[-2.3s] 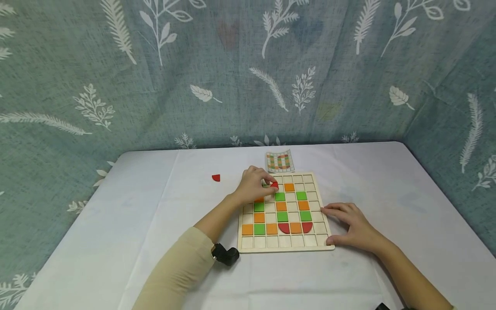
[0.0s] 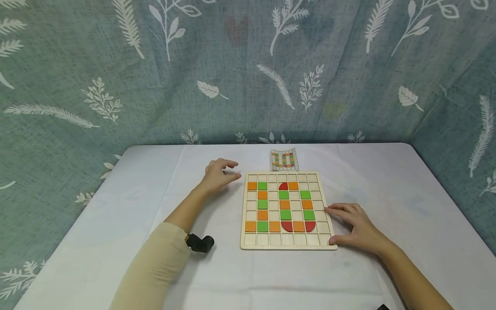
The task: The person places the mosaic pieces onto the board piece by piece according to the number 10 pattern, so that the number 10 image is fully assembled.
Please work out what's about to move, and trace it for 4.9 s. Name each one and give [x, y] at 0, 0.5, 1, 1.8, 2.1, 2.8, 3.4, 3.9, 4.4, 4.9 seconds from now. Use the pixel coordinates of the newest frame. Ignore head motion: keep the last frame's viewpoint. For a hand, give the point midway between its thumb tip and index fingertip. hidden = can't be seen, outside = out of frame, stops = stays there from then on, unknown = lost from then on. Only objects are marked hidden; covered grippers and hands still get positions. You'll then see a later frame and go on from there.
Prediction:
red quarter-circle mosaic piece: hidden [222, 175] [228, 180] [231, 179] [232, 178] [248, 170] [281, 175] [306, 183] [305, 185] [303, 186]
left hand: [230, 170] [215, 173] [220, 181] [225, 178] [224, 178] [239, 171] [272, 176] [297, 183] [294, 183] [285, 182]

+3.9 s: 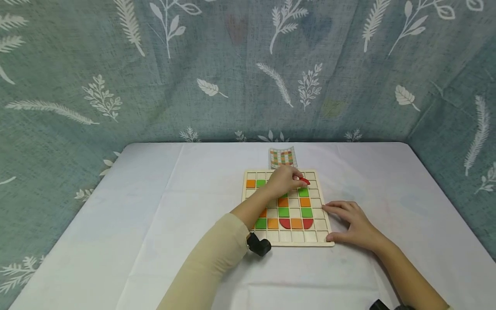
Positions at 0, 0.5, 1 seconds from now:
left hand: [296, 181] [292, 181] [283, 181]

